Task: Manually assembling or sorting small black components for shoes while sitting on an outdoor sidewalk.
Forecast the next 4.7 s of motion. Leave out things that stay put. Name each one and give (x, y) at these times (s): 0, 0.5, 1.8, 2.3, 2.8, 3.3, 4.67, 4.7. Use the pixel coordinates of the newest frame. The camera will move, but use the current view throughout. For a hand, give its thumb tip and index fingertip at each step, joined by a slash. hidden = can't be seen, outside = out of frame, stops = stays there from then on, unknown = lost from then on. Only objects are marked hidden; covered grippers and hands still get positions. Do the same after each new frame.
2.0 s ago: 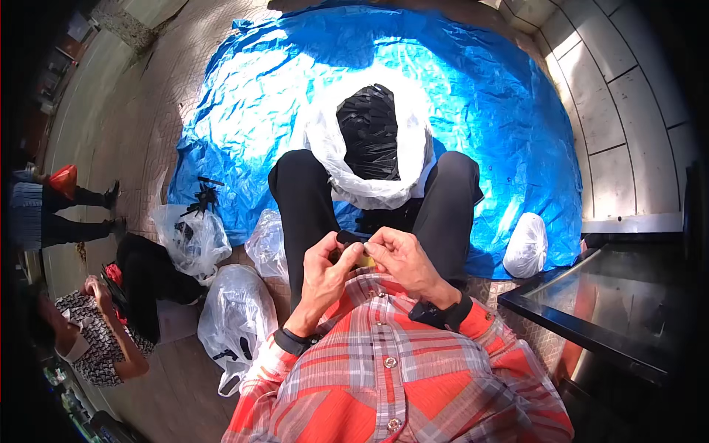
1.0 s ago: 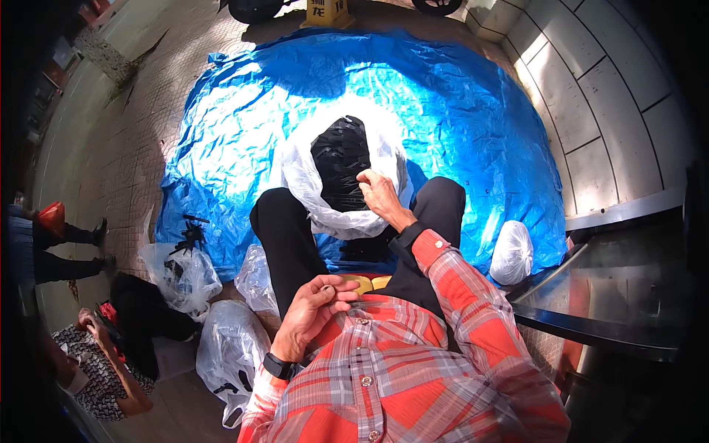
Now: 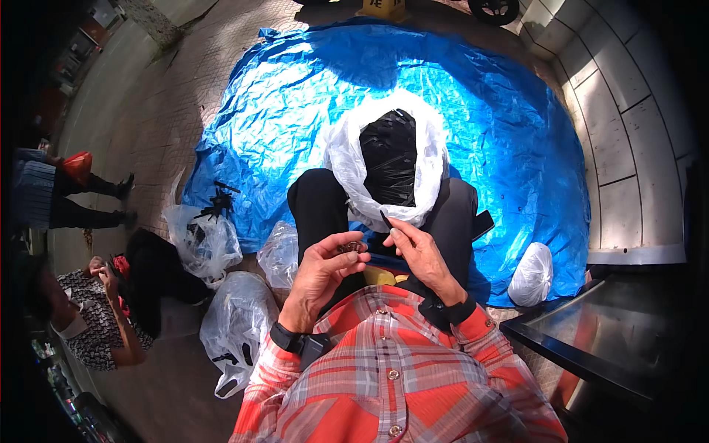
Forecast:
short black strap: (387, 221) (381, 249) (365, 268) (352, 271) (353, 267) (372, 250) (376, 267) (376, 267)
small metal buckles: (357, 247) hidden (348, 264) (337, 275) (336, 275) hidden hidden hidden
left hand: (354, 252)/(358, 234) (352, 251)/(356, 245) (351, 267)/(357, 253) (359, 281)/(360, 263) (365, 272)/(361, 262) (371, 267)/(364, 259) (368, 271)/(361, 268) (367, 271)/(360, 268)
right hand: (394, 234)/(388, 221) (389, 254)/(395, 244) (381, 276)/(368, 267) (372, 277)/(370, 278) (372, 263)/(382, 249) (363, 256)/(374, 252) (383, 251)/(378, 266) (383, 252)/(377, 266)

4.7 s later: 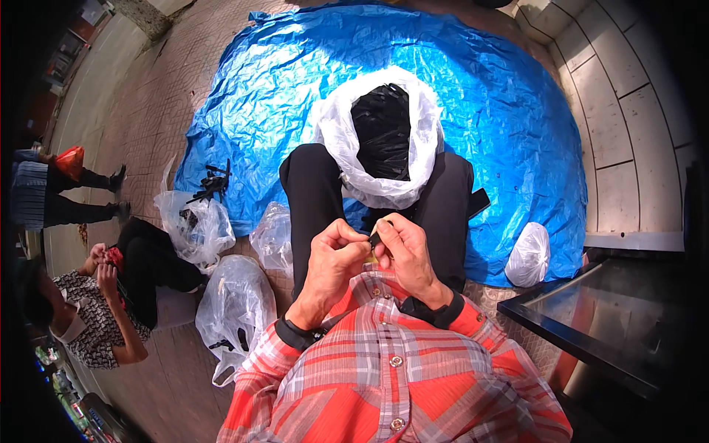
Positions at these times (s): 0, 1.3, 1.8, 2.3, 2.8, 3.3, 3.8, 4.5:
short black strap: (374, 239) (373, 245) (371, 239) (350, 241) (360, 237) (367, 246) stops
left hand: (365, 244)/(358, 241) (366, 248)/(364, 244) (367, 243)/(365, 240) (345, 235)/(356, 229) (361, 244)/(359, 232) (375, 257)/(376, 237) (370, 258)/(370, 240) (376, 259)/(374, 243)
right hand: (382, 223)/(376, 239) (375, 233)/(375, 238) (374, 233)/(374, 236) (361, 261)/(364, 239) (371, 246)/(374, 232) (374, 249)/(367, 250) (378, 248)/(368, 239) (382, 247)/(380, 241)

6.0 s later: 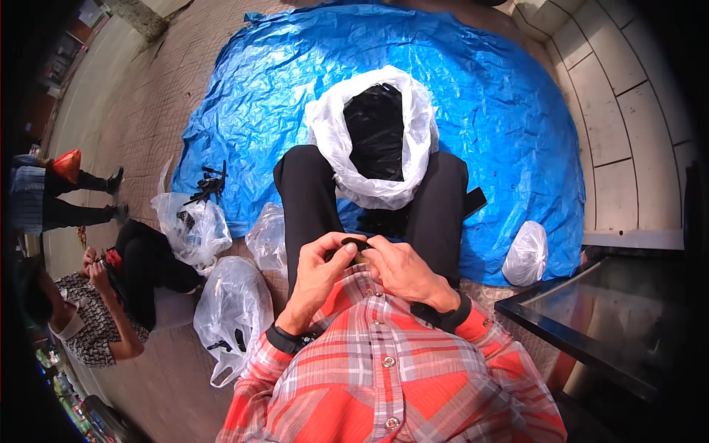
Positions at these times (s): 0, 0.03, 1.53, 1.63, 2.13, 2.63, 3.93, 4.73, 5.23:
short black strap: hidden hidden hidden hidden (394, 146) (382, 211) (345, 253) (361, 224) (363, 231)
small metal buckles: hidden hidden hidden hidden (327, 244) (350, 221) hidden hidden hidden
left hand: (355, 246)/(363, 238) (355, 244)/(364, 238) (349, 249)/(356, 243) (343, 248)/(352, 241) (333, 245)/(335, 230) (354, 228)/(354, 209) (358, 264)/(357, 245) (358, 237)/(349, 226) (351, 238)/(348, 231)
right hand: (363, 257)/(367, 255) (363, 256)/(368, 254) (404, 159)/(401, 153) (388, 155)/(388, 148) (397, 146)/(397, 139) (390, 225)/(385, 208) (369, 258)/(365, 260) (352, 230)/(360, 224) (371, 218)/(363, 232)

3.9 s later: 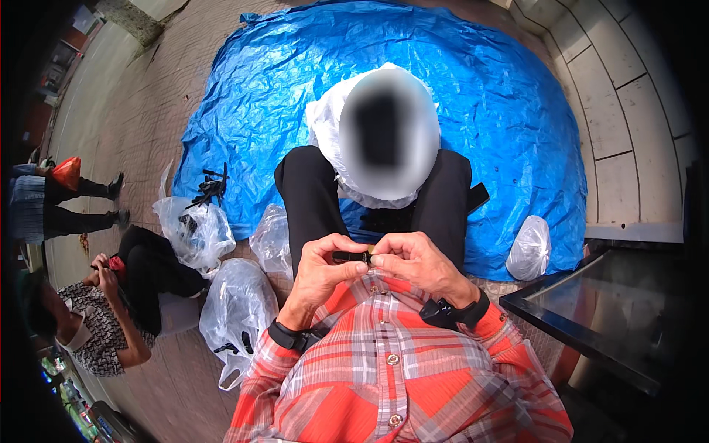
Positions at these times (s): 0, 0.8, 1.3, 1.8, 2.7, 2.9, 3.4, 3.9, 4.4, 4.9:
short black strap: (351, 257) (367, 228) (369, 236) (371, 240) (371, 240) (366, 242) (366, 234) (386, 242) (371, 235) (354, 232)
left hand: (364, 268)/(362, 249) (363, 241)/(354, 230) (357, 243)/(354, 235) (361, 245)/(357, 242) (364, 245)/(363, 240) (364, 245)/(363, 241) (352, 242)/(357, 229) (372, 239)/(377, 249) (367, 254)/(368, 230) (366, 244)/(366, 231)
right hand: (375, 262)/(371, 264) (357, 234)/(365, 228) (377, 223)/(369, 236) (379, 227)/(373, 238) (375, 233)/(371, 239) (371, 246)/(373, 240) (373, 239)/(381, 227) (396, 234)/(397, 243) (388, 232)/(390, 239) (373, 234)/(367, 227)

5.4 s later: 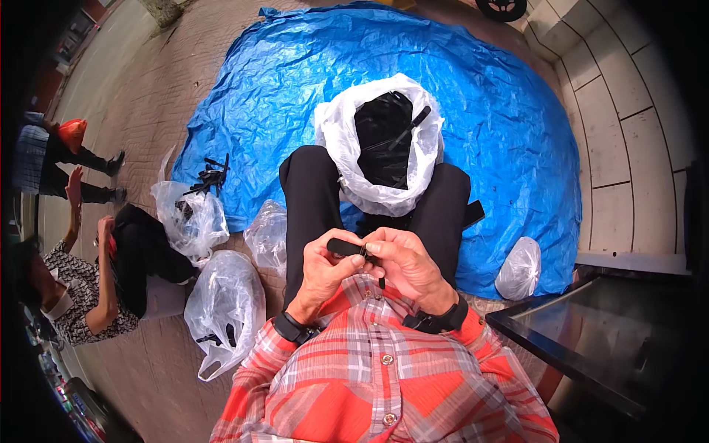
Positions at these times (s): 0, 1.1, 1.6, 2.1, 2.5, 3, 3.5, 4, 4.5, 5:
short black strap: (349, 248) (367, 233) (388, 244) (439, 241) hidden hidden hidden hidden hidden hidden
short black strap: (419, 119) (419, 119) (419, 119) (419, 119) (410, 116) (399, 114) (372, 223) (360, 242) (357, 258) (365, 266)
small metal buckles: hidden hidden hidden hidden hidden (322, 230) (329, 227) (339, 238) (331, 253) hidden
left hand: (362, 258)/(359, 244) (371, 244)/(375, 233) (378, 256)/(379, 247) (355, 248)/(363, 243) (342, 251)/(346, 252) (315, 234)/(320, 221) (335, 229)/(339, 219) (331, 233)/(340, 225) (333, 258)/(338, 245) (322, 258)/(320, 244)
right hand: (374, 244)/(368, 245) (379, 227)/(385, 238) (390, 251)/(393, 254) (434, 243)/(436, 237) (409, 162)/(409, 155) (396, 130)/(402, 120) (384, 243)/(376, 221) (371, 256)/(362, 244) (362, 265)/(351, 256) (351, 273)/(351, 256)

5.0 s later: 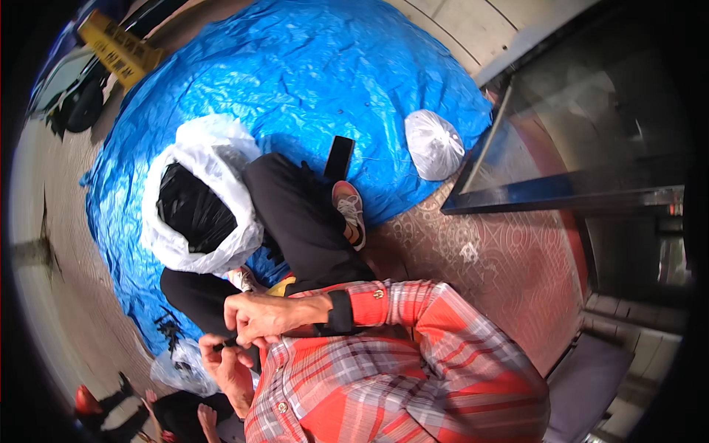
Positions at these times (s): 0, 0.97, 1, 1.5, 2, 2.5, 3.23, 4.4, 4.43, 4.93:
short black strap: (226, 344) (229, 353) (227, 353) (210, 351) (193, 348) (202, 347) (216, 345) (196, 313) stops
left hand: (226, 345)/(218, 335) (239, 350)/(228, 338) (237, 348)/(227, 337) (243, 319)/(236, 320) (235, 320)/(227, 318) (256, 337)/(246, 338) (240, 332)/(236, 328) (233, 305)/(235, 298) stops
right hand: (245, 341)/(238, 326) (243, 343)/(257, 348) (243, 344)/(257, 348) (238, 323)/(231, 311) (222, 305)/(232, 306) (246, 339)/(248, 329) (248, 334)/(235, 322) (227, 288)/(242, 293) stops

